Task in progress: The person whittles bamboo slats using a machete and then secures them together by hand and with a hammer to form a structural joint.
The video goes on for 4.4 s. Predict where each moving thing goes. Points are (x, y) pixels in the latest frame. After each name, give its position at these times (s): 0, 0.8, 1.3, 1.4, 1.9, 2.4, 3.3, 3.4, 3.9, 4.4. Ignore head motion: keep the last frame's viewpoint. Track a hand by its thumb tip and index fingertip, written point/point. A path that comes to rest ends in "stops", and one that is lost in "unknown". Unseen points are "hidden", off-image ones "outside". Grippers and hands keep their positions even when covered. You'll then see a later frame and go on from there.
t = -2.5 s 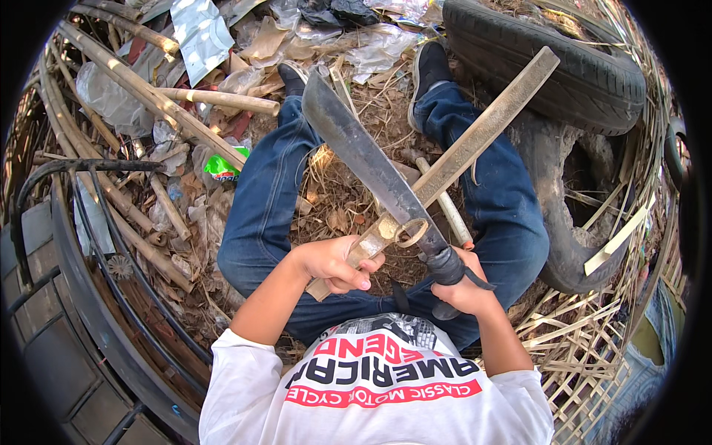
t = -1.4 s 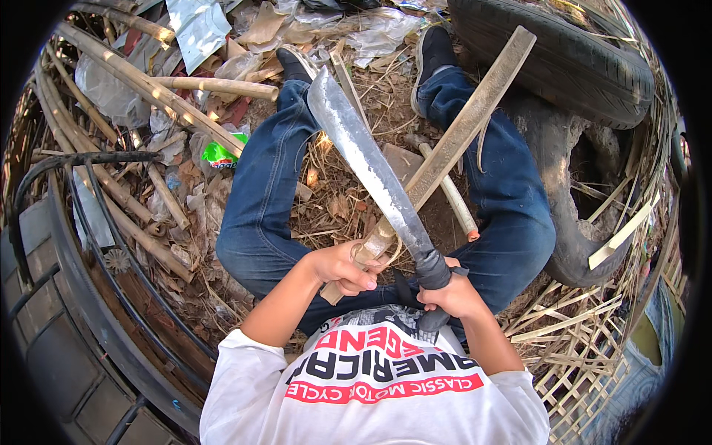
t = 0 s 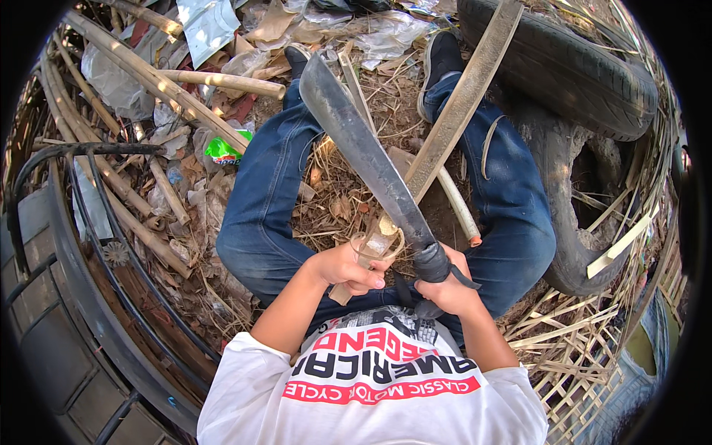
machete with black wrapped handle: (377, 176) (383, 168) (424, 147) (431, 137) (432, 128) (481, 138) outside outside (339, 23) (397, 76)
flat bamboo slat with a node: (436, 149) (431, 139) (433, 131) (436, 123) (433, 123) (351, 111) (355, 97) (366, 110) (389, 91) (448, 105)
left hand: (382, 287)/(370, 264) (382, 287)/(368, 264) (390, 278)/(378, 259) (396, 273)/(392, 251) (392, 264)/(393, 241) (359, 253)/(338, 233) (356, 230)/(341, 214) (357, 230)/(346, 215) (362, 236)/(354, 223) (381, 267)/(366, 243)
right hand: (417, 282)/(417, 257) (413, 278)/(416, 264) (409, 266)/(420, 256) (401, 253)/(415, 238) (391, 239)/(404, 225) (433, 240)/(441, 231) (400, 71)/(416, 54) (290, 84)/(305, 68) (155, 211)/(150, 190) (460, 197)/(469, 172)

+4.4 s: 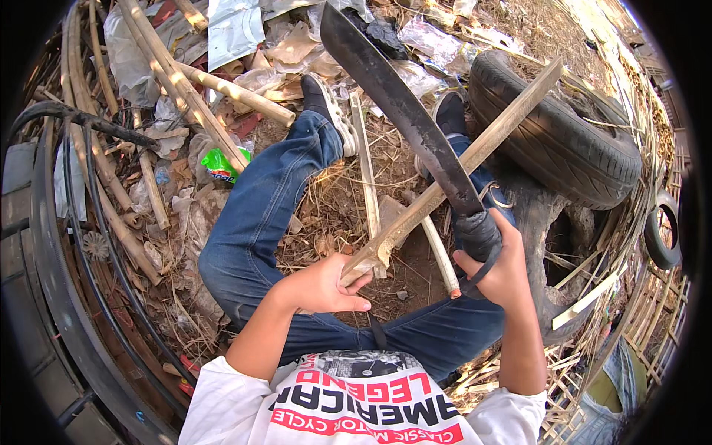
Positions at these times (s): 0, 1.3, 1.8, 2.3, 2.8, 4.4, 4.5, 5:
machete with black wrapped handle: (423, 136) (458, 195) (395, 230) (464, 218) (394, 240) (462, 202) (461, 196) (468, 193)
flat bamboo slat with a node: (458, 170) (454, 224) (468, 246) (454, 241) (459, 254) (437, 214) (430, 200) (411, 173)
left hand: (372, 309)/(360, 284) (364, 316)/(355, 298) (374, 317)/(363, 302) (370, 319)/(368, 304) (369, 317)/(366, 303) (393, 309)/(376, 303) (395, 313)/(376, 303) (381, 309)/(360, 302)
right hand: (456, 255)/(468, 234) (448, 307)/(455, 287) (438, 329)/(445, 301) (446, 333)/(453, 315) (435, 342)/(437, 315) (417, 301)/(433, 287) (410, 289)/(427, 277) (412, 287)/(428, 273)

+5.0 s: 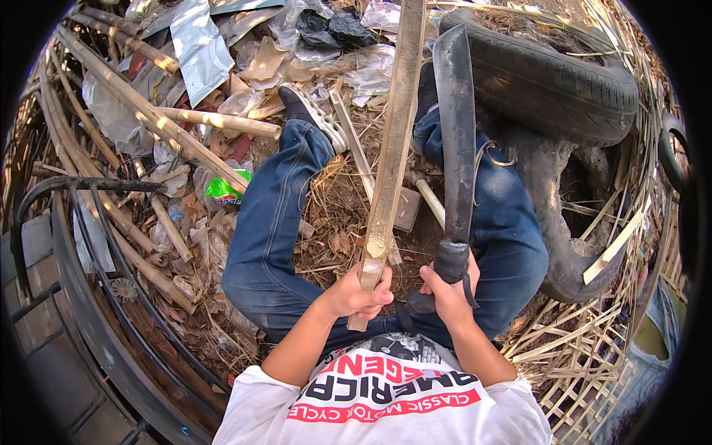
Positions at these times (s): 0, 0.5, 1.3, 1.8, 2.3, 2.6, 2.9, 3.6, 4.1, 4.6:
machete with black wrapped handle: (458, 161) (406, 153) (403, 190) (407, 196) (416, 193) (387, 209) (393, 209) (441, 186) (413, 208) (436, 166)
flat bamboo slat with a node: (394, 156) (462, 183) (470, 208) (479, 208) (475, 205) (472, 222) (473, 223) (459, 209) (448, 209) (423, 179)
left hand: (393, 297)/(373, 293) (385, 315)/(362, 299) (387, 308)/(367, 296) (392, 308)/(372, 293) (392, 306)/(372, 293) (388, 309)/(368, 295) (388, 308)/(369, 295) (385, 303)/(369, 293) (386, 288)/(375, 283) (387, 272)/(379, 266)
right hand: (423, 268)/(437, 251) (446, 265)/(454, 242) (467, 282)/(470, 260) (465, 292)/(466, 270) (461, 294)/(465, 269) (452, 295)/(455, 272) (449, 301)/(448, 274) (457, 300)/(456, 272) (449, 302)/(450, 276) (423, 287)/(433, 264)

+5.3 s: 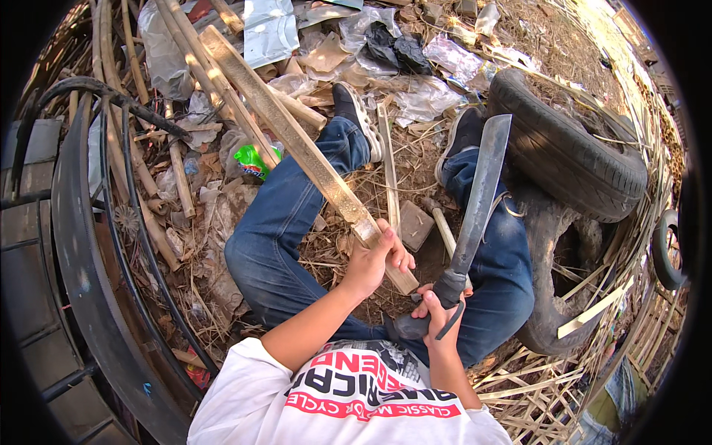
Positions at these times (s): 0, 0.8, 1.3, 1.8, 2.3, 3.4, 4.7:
machete with black wrapped handle: (475, 220) (514, 210) (514, 206) (508, 171) (402, 177) (425, 195) (494, 155)
flat bamboo slat with a node: (317, 167) (333, 246) (360, 256) (407, 226) (428, 233) (437, 257) (452, 236)
left hand: (389, 228)/(391, 243) (384, 343)/(392, 318) (340, 275)/(326, 268) (384, 246)/(369, 251) (418, 267)/(410, 268) (423, 290)/(415, 296) (429, 276)/(422, 289)
right hand: (424, 291)/(436, 285) (460, 278)/(466, 265) (472, 272)/(479, 262) (480, 275)/(514, 258) (474, 256)/(494, 223) (504, 257)/(518, 233) (542, 234)/(553, 218)

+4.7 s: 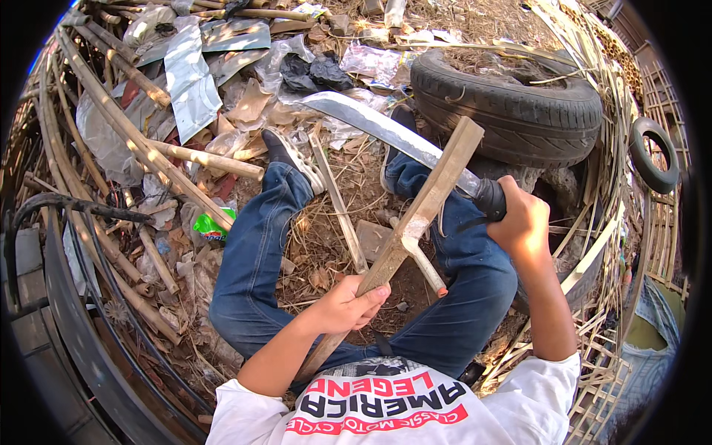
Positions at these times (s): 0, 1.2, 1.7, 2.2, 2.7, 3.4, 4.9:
machete with black wrapped handle: (421, 149) (374, 171) (388, 183) (395, 167) (420, 141) (333, 226) (351, 232)
flat bamboo slat with a node: (397, 247) (383, 258) (386, 264) (392, 260) (376, 252) (386, 264) (377, 269)
left hand: (385, 293)/(384, 306) (370, 290)/(369, 309) (374, 292)/(371, 310) (382, 286)/(378, 303) (360, 274)/(361, 298) (373, 284)/(372, 308) (368, 299)/(363, 301)
right hand: (499, 208)/(505, 188) (469, 223)/(473, 192) (485, 211)/(492, 184) (484, 218)/(486, 188) (480, 235)/(489, 210) (448, 246)/(451, 219) (448, 260)/(452, 233)

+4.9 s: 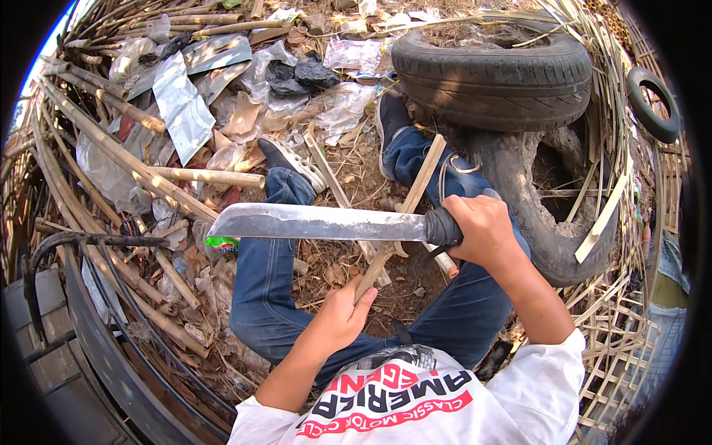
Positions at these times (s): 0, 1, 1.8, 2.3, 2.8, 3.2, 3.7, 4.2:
machete with black wrapped handle: (350, 225) (381, 196) (354, 199) (375, 198) (374, 208) (390, 195) (577, 183) (549, 220)
flat bamboo slat with a node: (380, 258) (410, 242) (332, 227) (296, 223) (212, 218) (196, 247) (327, 211) (364, 220)
left hand: (375, 289)/(371, 292) (400, 287)/(396, 287) (334, 234)/(347, 256) (279, 212)/(318, 224) (192, 220)/(228, 197) (189, 248)/(210, 224) (313, 186)/(329, 194) (360, 205)/(359, 198)
right hand: (452, 240)/(450, 211) (483, 201)/(490, 175) (426, 274)/(429, 257) (415, 298)/(422, 285) (407, 302)/(414, 290) (423, 294)/(434, 279) (561, 247)/(566, 246) (545, 271)/(554, 265)

